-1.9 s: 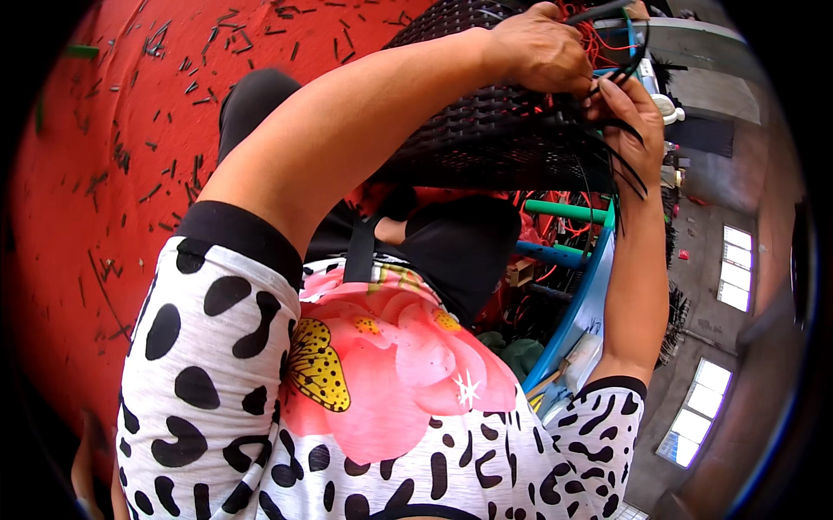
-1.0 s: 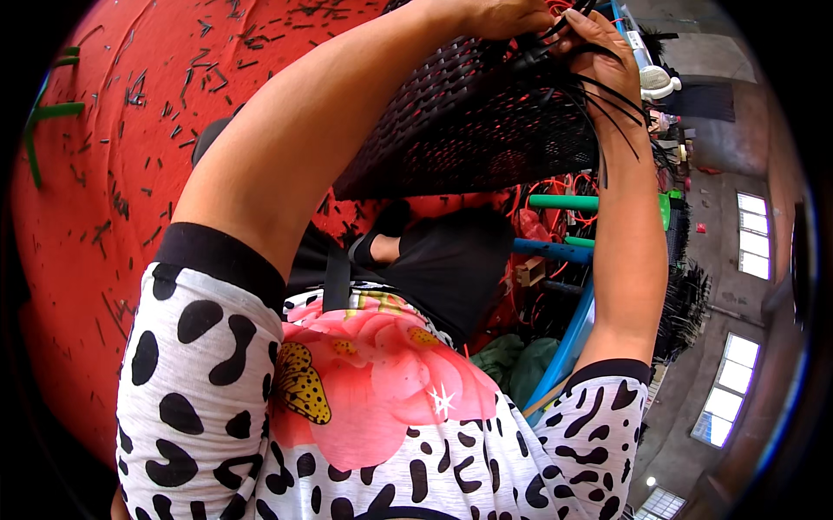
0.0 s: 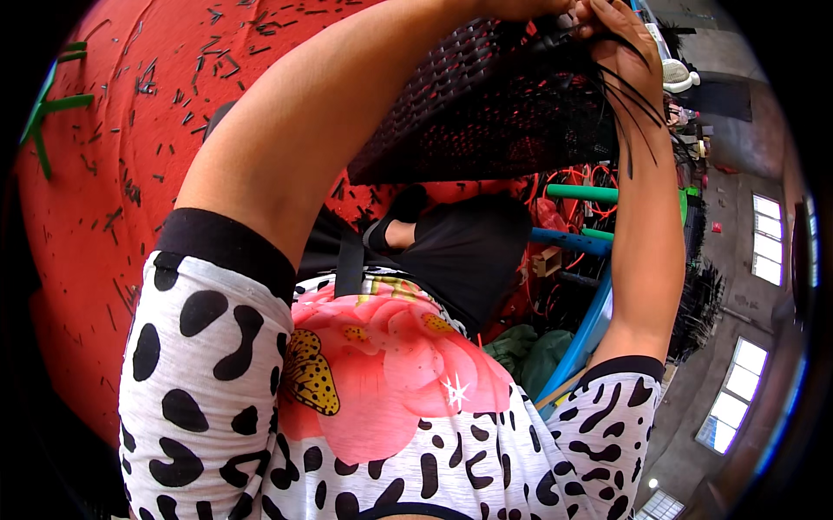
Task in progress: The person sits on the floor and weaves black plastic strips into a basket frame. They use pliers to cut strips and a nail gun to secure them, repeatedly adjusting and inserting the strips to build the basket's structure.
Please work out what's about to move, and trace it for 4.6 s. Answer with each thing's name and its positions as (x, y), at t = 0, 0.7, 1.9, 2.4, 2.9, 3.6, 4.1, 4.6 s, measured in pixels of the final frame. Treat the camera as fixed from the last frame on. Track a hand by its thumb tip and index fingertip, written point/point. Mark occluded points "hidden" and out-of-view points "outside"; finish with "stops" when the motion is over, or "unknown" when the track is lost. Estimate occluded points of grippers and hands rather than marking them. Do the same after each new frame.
black woven basket: (488, 104) (493, 106) (488, 120) (485, 124) (480, 114) (466, 86) (441, 101) (428, 93)
left hand: (569, 2)/(551, 7) outside (441, 91)/(415, 61) (431, 103)/(408, 78) (383, 138)/(371, 129) (442, 172)/(442, 157) (427, 200)/(431, 185) (451, 208)/(460, 186)
right hand: (599, 0)/(590, 9) outside unknown

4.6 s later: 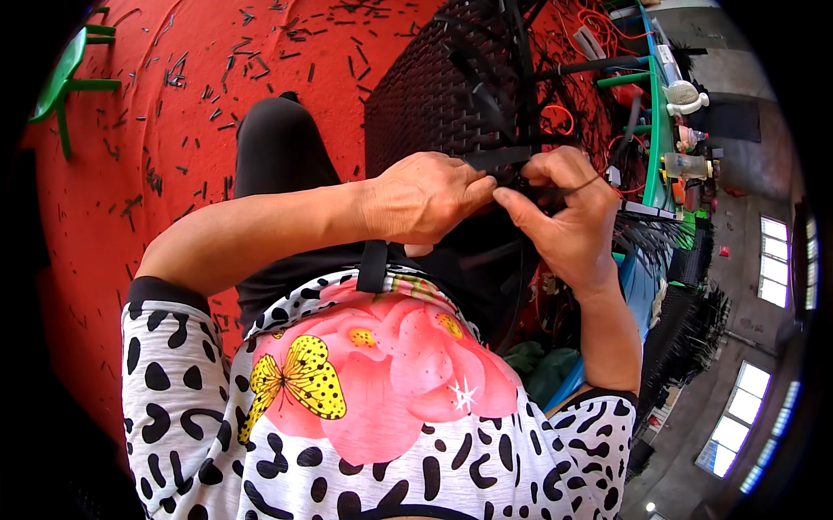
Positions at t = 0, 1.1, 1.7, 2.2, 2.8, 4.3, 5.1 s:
black woven basket: (456, 104) (482, 73) (449, 151) (440, 73) (474, 173) (473, 58) (463, 77)
left hand: (472, 218)/(482, 197) (555, 205)/(573, 192) (545, 149)/(543, 132) (566, 151)/(549, 139) (587, 152)/(575, 144) (563, 192)/(562, 155) (570, 186)/(569, 180)
right hand: (511, 189)/(528, 173) (589, 151)/(575, 148) (578, 185)/(575, 167) (561, 200)/(560, 179) (655, 156)/(614, 184) (649, 119)/(636, 170) (661, 145)/(634, 181)

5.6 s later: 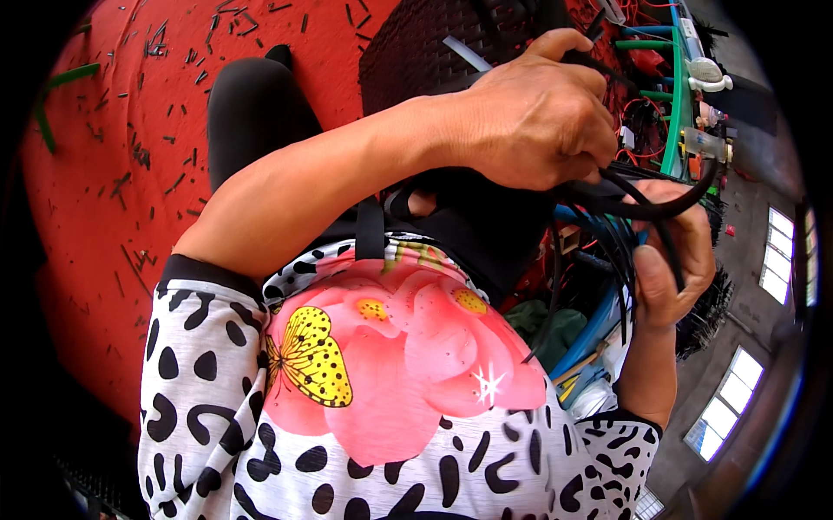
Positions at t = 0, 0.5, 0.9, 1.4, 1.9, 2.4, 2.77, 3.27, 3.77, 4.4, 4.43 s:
black woven basket: (442, 58) (453, 64) (433, 66) (446, 84) (461, 57) (455, 60) (455, 69) (464, 64) (461, 74) (466, 66) (467, 66)
left hand: (586, 174)/(585, 166) (588, 169)/(580, 159) (590, 166)/(580, 157) (600, 176)/(598, 168) (576, 174)/(571, 157) (580, 171)/(571, 155) (587, 168)/(585, 159) (587, 187)/(574, 175) (591, 197)/(589, 184) (582, 212)/(582, 187) (586, 211)/(585, 187)
right hand: (640, 244)/(655, 179) (592, 236)/(611, 200) (566, 245)/(574, 229) (625, 231)/(620, 255) (596, 264)/(613, 242) (573, 281)/(580, 259) (721, 164)/(675, 146) (717, 227)/(713, 189) (620, 221)/(619, 206) (660, 280)/(635, 255) (663, 285)/(636, 260)

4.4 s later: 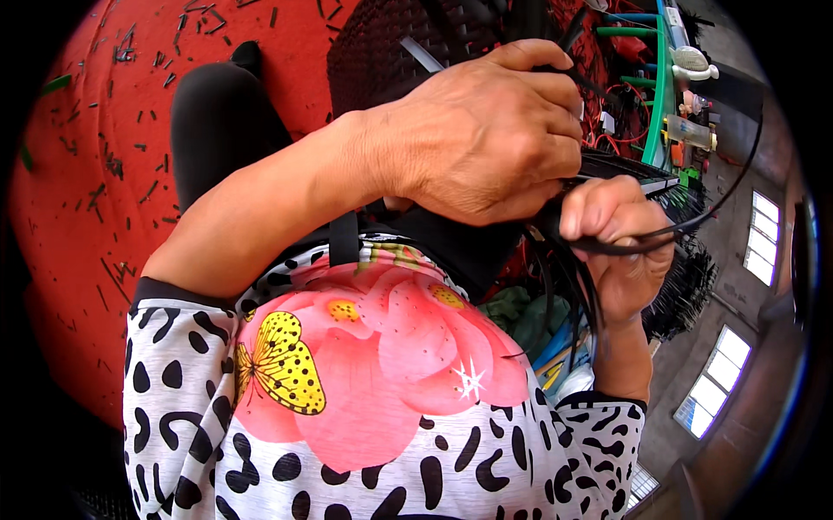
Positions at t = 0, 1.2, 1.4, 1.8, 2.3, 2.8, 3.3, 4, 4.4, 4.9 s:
black woven basket: (416, 52) (430, 74) (457, 61) (469, 132) (504, 99) (555, 222) (474, 164) (452, 170) (417, 164) (412, 165)
left hand: (546, 191)/(544, 167) (533, 239)/(546, 208) (524, 225)/(542, 186) (458, 189)/(496, 134) (470, 181)/(510, 154) (579, 181)/(608, 161) (573, 118)/(545, 122) (502, 165)/(511, 162) (495, 140)/(508, 137) (502, 142)/(508, 134)
right hand: (629, 263)/(600, 238) (629, 247)/(604, 267) (635, 204)/(600, 229) (579, 129)/(552, 158) (565, 112)/(541, 141) (587, 123)/(554, 156) (584, 127)/(546, 153) (604, 133)/(571, 148) (599, 137)/(570, 143) (577, 186)/(571, 141)

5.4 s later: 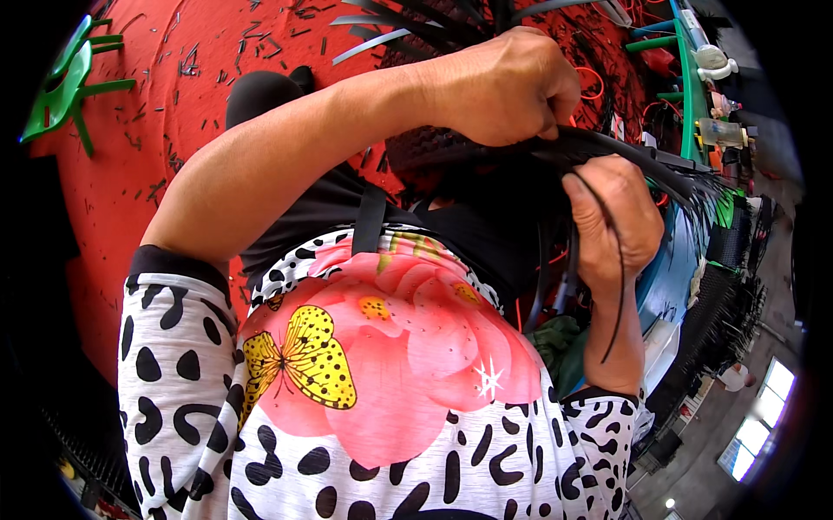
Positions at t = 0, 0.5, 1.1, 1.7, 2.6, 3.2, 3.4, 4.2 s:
black woven basket: (462, 149) (463, 141) (499, 143) (529, 110) (550, 119) (546, 133) (548, 138) (536, 141)
left hand: (546, 133)/(552, 120) (551, 111)/(561, 113) (543, 117)/(547, 116) (541, 133)/(547, 126) (535, 145)/(543, 138) (530, 164)/(547, 154) (526, 166)/(548, 155) (511, 151)/(571, 128)
right hand: (562, 180)/(578, 172) (586, 128)/(599, 122) (579, 132)/(593, 127) (582, 131)/(592, 125) (629, 157)/(631, 155) (609, 169)/(615, 165) (608, 168)/(617, 162) (604, 162)/(613, 162)

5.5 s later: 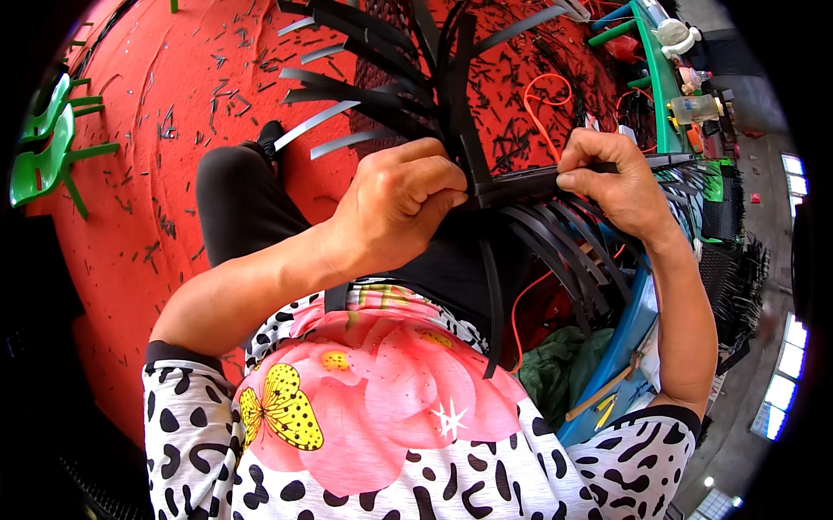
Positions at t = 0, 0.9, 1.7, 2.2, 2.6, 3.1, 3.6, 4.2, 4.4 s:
black woven basket: (462, 162) (482, 144) (536, 175) (564, 182) (578, 171) (559, 176) (537, 145) (505, 106) (506, 138)
gray pneumatic nail gun: hidden hidden (485, 323) (485, 323) (485, 323) (485, 323) (485, 323) (465, 318) (471, 316)
left hand: (446, 189)/(457, 187) (517, 186)/(536, 173) (505, 159)/(539, 157) (478, 149)/(511, 142) (460, 155)/(500, 130) (486, 148)/(508, 139) (497, 139)/(529, 129) (503, 112)/(544, 98) (497, 121)/(536, 104)
right hand: (562, 182)/(568, 177) (549, 172)/(555, 163) (545, 142)/(551, 119) (640, 351)/(645, 358) (642, 366)/(644, 368) (637, 321)/(640, 320) (457, 328)/(461, 323) (427, 332)/(437, 320) (436, 325)/(448, 313)

